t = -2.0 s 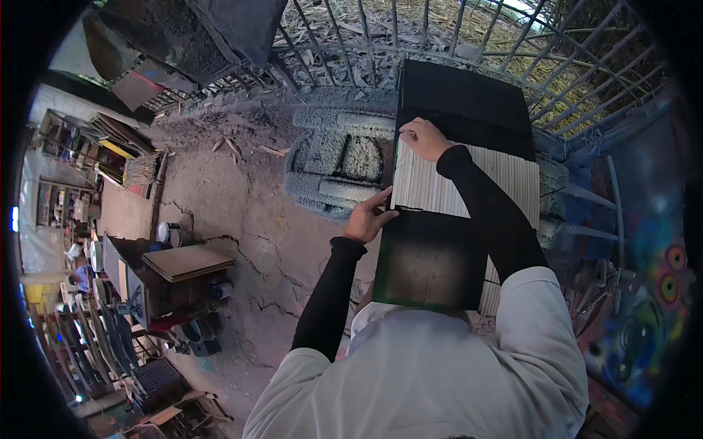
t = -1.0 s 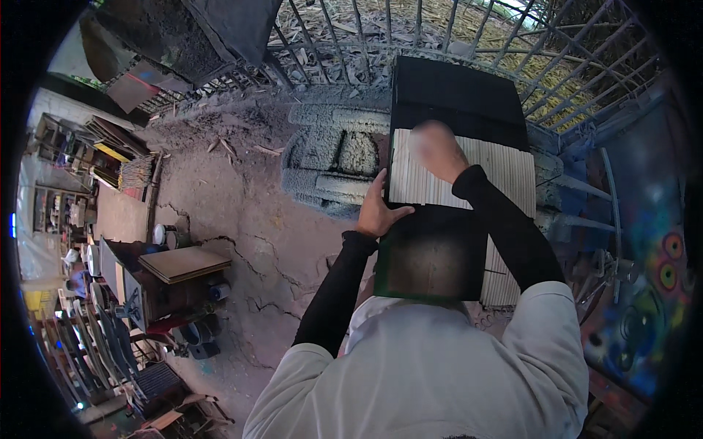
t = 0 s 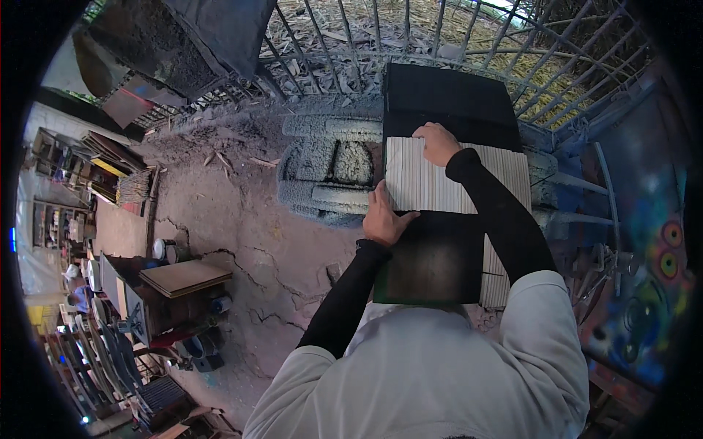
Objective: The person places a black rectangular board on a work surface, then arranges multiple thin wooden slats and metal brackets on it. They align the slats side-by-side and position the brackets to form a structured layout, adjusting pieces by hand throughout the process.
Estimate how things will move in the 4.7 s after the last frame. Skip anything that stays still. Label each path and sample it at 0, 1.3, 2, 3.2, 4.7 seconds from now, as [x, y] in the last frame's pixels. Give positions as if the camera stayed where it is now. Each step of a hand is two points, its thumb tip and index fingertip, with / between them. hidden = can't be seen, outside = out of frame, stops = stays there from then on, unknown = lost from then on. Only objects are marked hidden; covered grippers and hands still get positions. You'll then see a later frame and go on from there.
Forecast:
left hand: [415, 215]/[382, 183] [388, 217]/[383, 185] [389, 197]/[387, 190] [506, 218]/[505, 210] [520, 158]/[515, 155]
right hand: [431, 144]/[418, 137] [393, 165]/[398, 140] [458, 159]/[485, 150] [525, 221]/[526, 214] [511, 224]/[526, 212]

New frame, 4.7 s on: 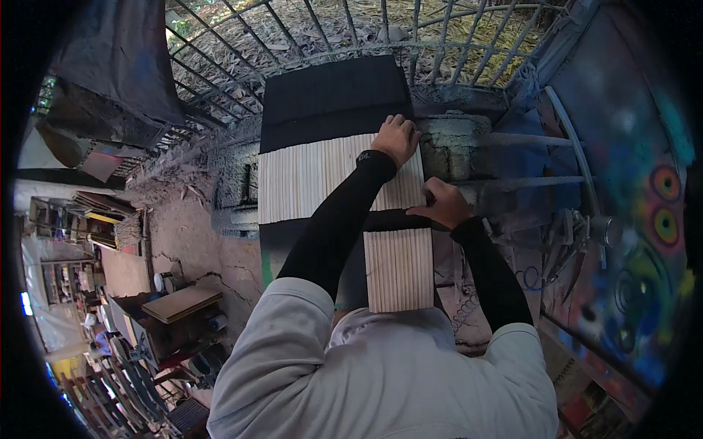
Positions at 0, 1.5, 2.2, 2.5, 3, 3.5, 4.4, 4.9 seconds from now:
black rectangular board: [342, 184] [342, 184] [342, 184] [342, 184] [342, 184] [347, 186] [353, 186] [353, 174]
wide row of thin wooden slats: [341, 176] [339, 175] [339, 175] [339, 175] [339, 175] [339, 175] [340, 176] [358, 174]
left hand: [417, 133]/[412, 131] [381, 212]/[383, 195] [386, 205]/[388, 192] [379, 216]/[379, 204] [378, 230]/[377, 216] [366, 235]/[365, 220] [308, 294]/[306, 289] [342, 301]/[343, 296]
right hand: [411, 213]/[430, 195] [471, 217]/[472, 221] [482, 276]/[481, 276] [463, 307]/[463, 305] [386, 304]/[393, 300] [387, 310]/[394, 307] [336, 323]/[341, 321] [417, 306]/[413, 307]

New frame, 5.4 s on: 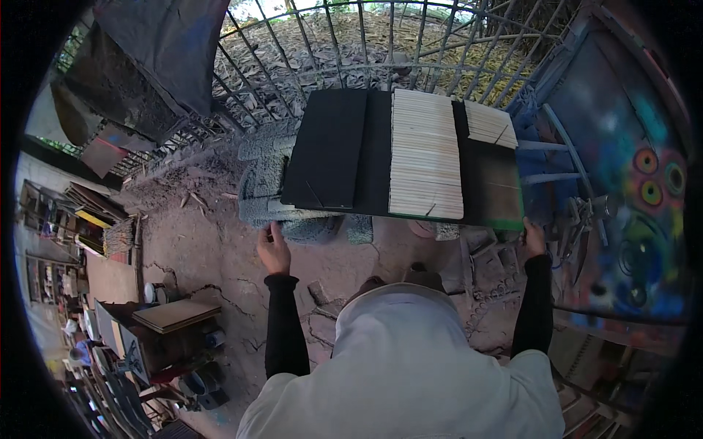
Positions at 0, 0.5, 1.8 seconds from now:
wide row of thin wooden slats: [425, 153] [427, 147] [407, 123]
left hand: [275, 224]/[278, 226] [295, 234]/[297, 229] [368, 263]/[373, 260]
right hand: [525, 218]/[523, 226] [526, 196]/[525, 196] [474, 215]/[469, 210]

